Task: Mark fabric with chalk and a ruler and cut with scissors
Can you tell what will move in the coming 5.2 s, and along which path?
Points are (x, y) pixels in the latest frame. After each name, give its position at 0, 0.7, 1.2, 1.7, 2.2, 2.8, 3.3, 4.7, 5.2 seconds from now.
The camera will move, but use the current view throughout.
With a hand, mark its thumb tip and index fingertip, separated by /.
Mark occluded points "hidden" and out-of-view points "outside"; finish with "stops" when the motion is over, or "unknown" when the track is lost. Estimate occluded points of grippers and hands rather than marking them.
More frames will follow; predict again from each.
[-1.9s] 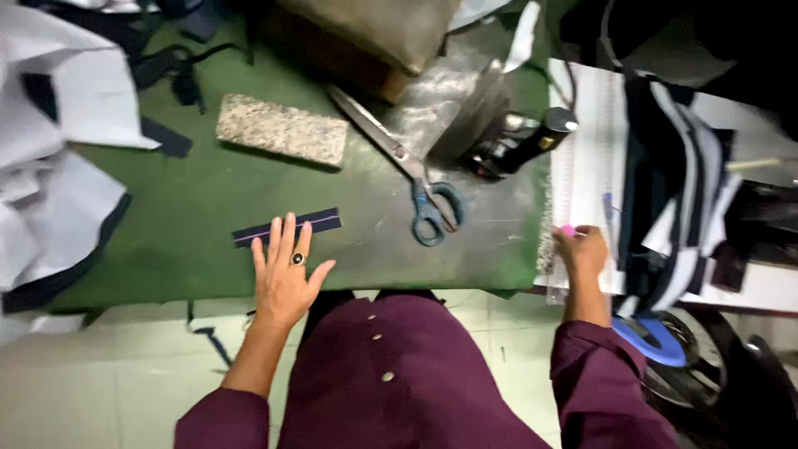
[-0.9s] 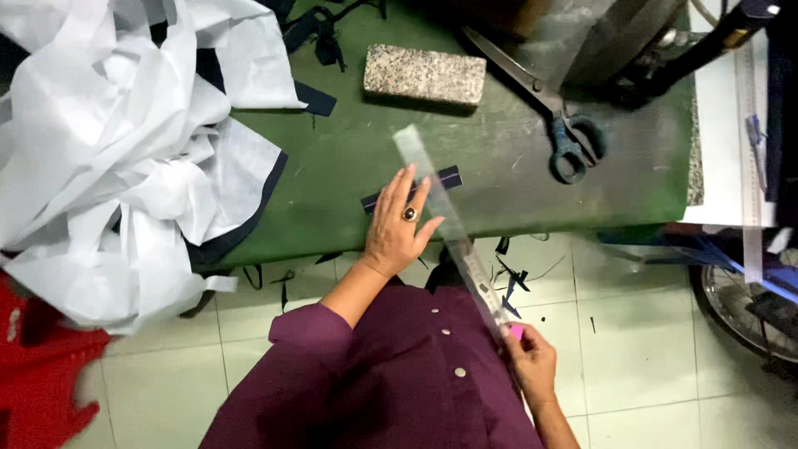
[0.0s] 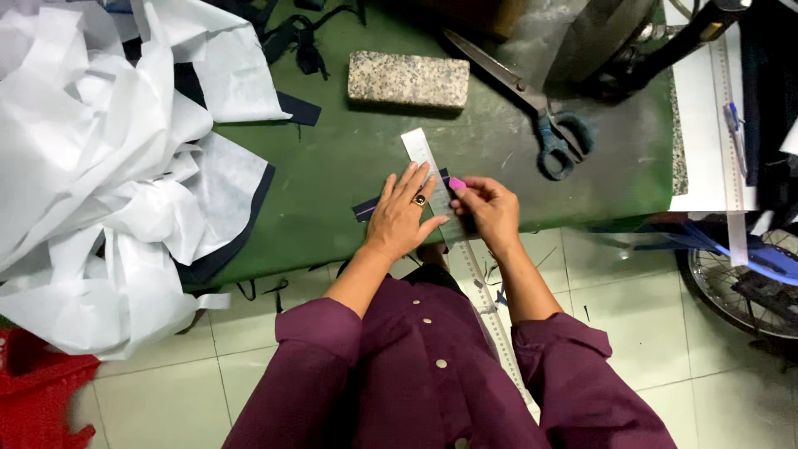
clear plastic ruler: (471, 268) (466, 265) (436, 235) (230, 209) (278, 245) (279, 235) stops
pink tailor's chalk: (456, 185) (444, 178) (463, 313) (423, 215) (429, 217) (415, 205) (380, 207) (421, 197) (415, 199)
left hand: (447, 220)/(435, 179) (444, 223)/(434, 180) (431, 222)/(390, 182) (278, 201)/(271, 164) (336, 214)/(339, 200) (341, 212)/(333, 209) (337, 214)/(330, 214) (339, 214)/(344, 197) (339, 212)/(346, 195)
right hand: (458, 191)/(463, 183) (444, 182)/(447, 177) (466, 315)/(460, 315) (424, 211)/(429, 209) (429, 219)/(434, 215) (417, 206)/(418, 205) (381, 212)/(385, 212) (420, 201)/(424, 201) (412, 202)/(419, 203)

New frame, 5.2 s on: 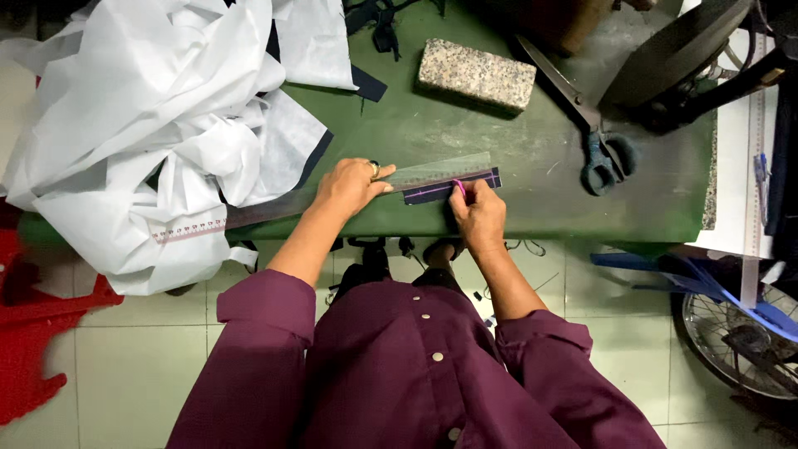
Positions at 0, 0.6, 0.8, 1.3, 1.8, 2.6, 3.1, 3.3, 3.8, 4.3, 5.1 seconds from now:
clear plastic ruler: (324, 200) (379, 103) (464, 132) (461, 250) (452, 237) (457, 240) (433, 234) (453, 249) (453, 248) (455, 246) (751, 205)
pink tailor's chalk: (459, 187) (508, 234) (522, 232) (496, 280) (459, 190) (482, 194) (489, 187) (467, 195) (451, 200) (566, 207) (749, 218)
narrow navy fabric strip with chalk lines: (451, 187) (451, 187) (451, 187) (451, 187) (451, 187) (451, 187) (477, 180) stops
left hand: (384, 187)/(393, 172) (409, 96)/(407, 50) (442, 60)/(434, 65) (442, 180)/(433, 176) (444, 183)/(435, 178) (447, 182)/(438, 178) (412, 190)/(404, 183) (433, 188)/(424, 184) (433, 191)/(425, 188) (429, 190)/(421, 186) (514, 208)/(493, 164)
right hand: (456, 190)/(461, 192) (506, 237)/(504, 236) (530, 236)/(525, 233) (501, 279)/(497, 283) (460, 196)/(463, 193) (481, 198)/(482, 202) (491, 190)/(495, 185) (462, 200)/(465, 199) (452, 205)/(456, 205) (483, 256)/(492, 265) (759, 217)/(751, 217)

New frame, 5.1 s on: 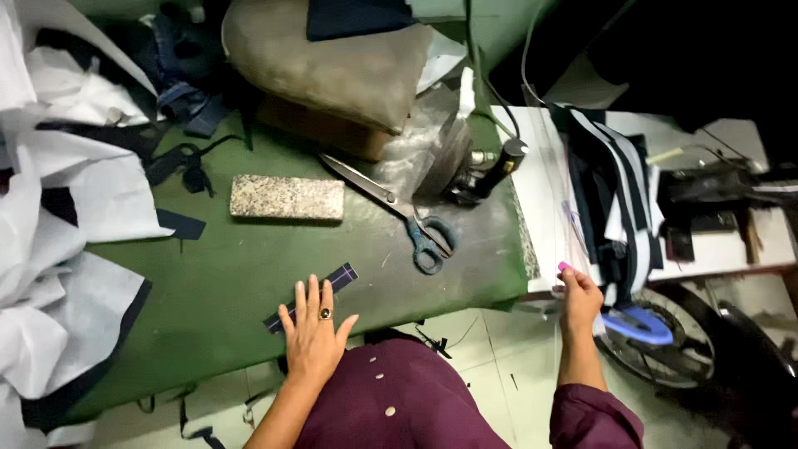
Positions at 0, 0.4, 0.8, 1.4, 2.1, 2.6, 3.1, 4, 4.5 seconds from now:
clear plastic ruler: (561, 256) (540, 205) (545, 219) stops
pink tailor's chalk: (564, 267) (542, 239) stops
narrow navy fabric strip with chalk lines: (312, 298) (310, 289) (300, 280) (291, 292) (292, 299) stops
large scissors with teal handles: (401, 210) (401, 210) (401, 210) (410, 240) (380, 340) (421, 347) (417, 233) (404, 217) (404, 217)
crumpled white fabric: (56, 256) (56, 256) (56, 256) (56, 256) (56, 256) (56, 256) (56, 256) outside outside
long curved navy fabric scrap: (181, 226) (181, 226) (181, 226) (181, 226) (181, 226) (181, 226) (181, 226) (181, 226) (140, 241)
left hand: (356, 318)/(326, 282) (325, 286)/(295, 267) (294, 274)/(274, 284) (335, 319)/(298, 295) (335, 335)/(298, 296) (333, 330)/(297, 295) (464, 336)/(467, 356) (113, 229)/(90, 211) outside
right hand: (566, 267)/(563, 266) (544, 240)/(546, 234) (543, 228)/(558, 219) (426, 290)/(429, 246) (400, 384)/(404, 374) (440, 395)/(440, 383) (424, 271)/(438, 241) (271, 216)/(261, 180) (243, 234)/(255, 234)

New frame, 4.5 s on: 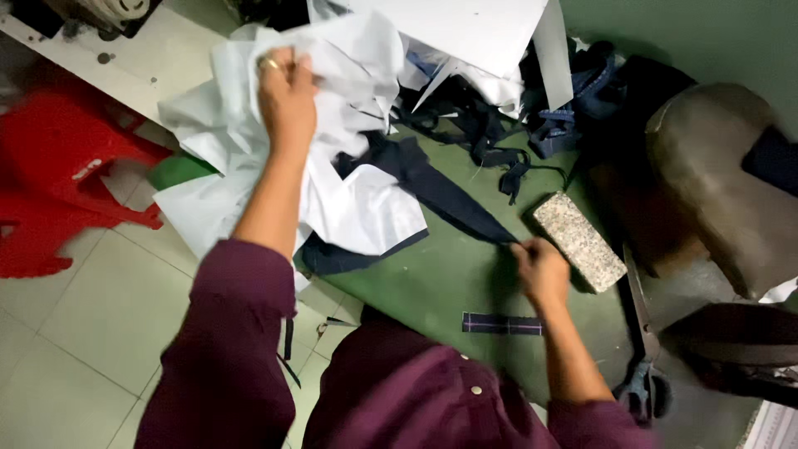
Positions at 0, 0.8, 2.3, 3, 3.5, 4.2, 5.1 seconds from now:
narrow navy fabric strip with chalk lines: (504, 324) (504, 324) (551, 325) (578, 334) (553, 333) (472, 317) (477, 313)
crumpled white fabric: (293, 137) (296, 151) (300, 177) stops
navy fabric panel: (355, 256) (366, 234) (504, 330) (490, 298) stops
left hand: (304, 59)/(297, 58) (338, 150)/(331, 115) (525, 348)/(527, 332) (482, 370)/(490, 325) (472, 287)/(464, 260) (439, 302)/(436, 284) (442, 298)/(440, 286)
right hand: (514, 246)/(519, 252) (359, 273)/(350, 263) (570, 341)/(576, 336) (577, 366)/(588, 368) (575, 347)/(572, 343) (501, 336)/(507, 342) (513, 330)/(521, 338)

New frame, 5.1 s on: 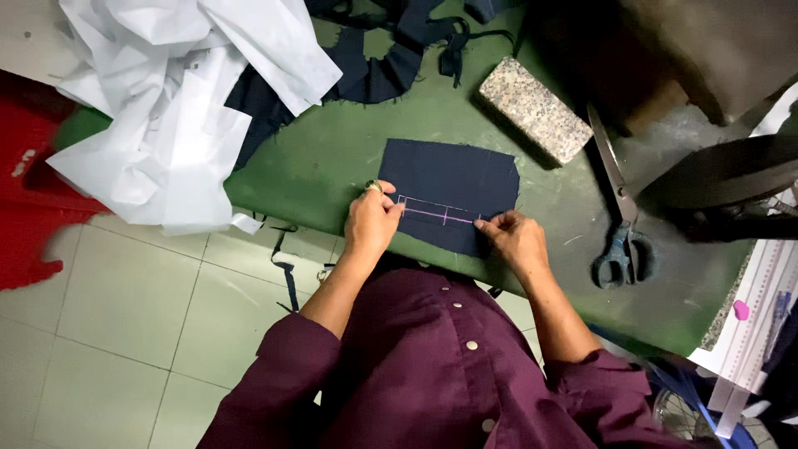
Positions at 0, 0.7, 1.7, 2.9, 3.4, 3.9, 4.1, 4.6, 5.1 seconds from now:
narrow navy fabric strip with chalk lines: (440, 215) (423, 211) stops
large scissors with teal handles: (622, 206) (622, 206) (625, 208) (445, 344) (446, 330) (450, 316) (453, 308) (552, 302) (587, 236)
left hand: (400, 206)/(396, 195) (371, 214)/(372, 207) (363, 217)/(376, 199) (443, 234)/(450, 222) (442, 235)/(450, 222) (442, 235)/(450, 221) (442, 234)/(450, 220) (452, 239)/(438, 201) (461, 237)/(393, 202)
right hand: (479, 225)/(490, 232) (463, 222)/(469, 228) (610, 265)/(633, 246) (431, 392)/(426, 378) (430, 374)/(428, 375) (432, 364)/(432, 353) (435, 357)/(437, 354) (575, 354)/(553, 326) (639, 265)/(627, 261)

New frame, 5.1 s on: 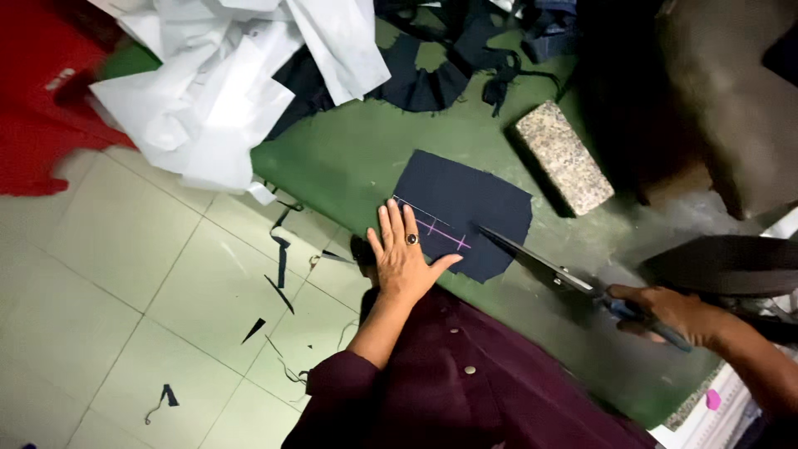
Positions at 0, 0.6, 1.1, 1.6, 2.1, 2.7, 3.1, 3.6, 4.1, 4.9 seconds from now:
narrow navy fabric strip with chalk lines: (430, 227) (430, 227) (430, 227) (430, 227) (430, 227) (433, 224) (441, 212) (391, 137) stops
large scissors with teal handles: (580, 286) (546, 255) (510, 232) (513, 234) (575, 302) (567, 253) stops
navy fabric panel: (461, 215) (461, 215) (461, 215) (461, 215) (461, 215) (461, 215) (461, 215) (450, 236) (456, 224) (430, 229)
navy fabric offcut: hidden hidden hidden (492, 194) (469, 169) (369, 71) stops
left hand: (460, 255)/(403, 206) (461, 254)/(405, 205) (462, 254)/(406, 203) (459, 252)/(407, 203) (442, 132)/(440, 130) (439, 210)/(433, 199) (435, 221)/(429, 216) (428, 218)/(422, 200) (423, 206)/(442, 203) (429, 277)/(428, 248)
right hand: (623, 326)/(613, 319) (582, 298)/(575, 282) (551, 271)/(541, 246) (549, 276)/(541, 257) (557, 340)/(588, 316) (563, 322)/(592, 275) (511, 281)/(521, 265) (472, 238)/(478, 230) (449, 276)/(439, 266) (455, 261)/(461, 254)

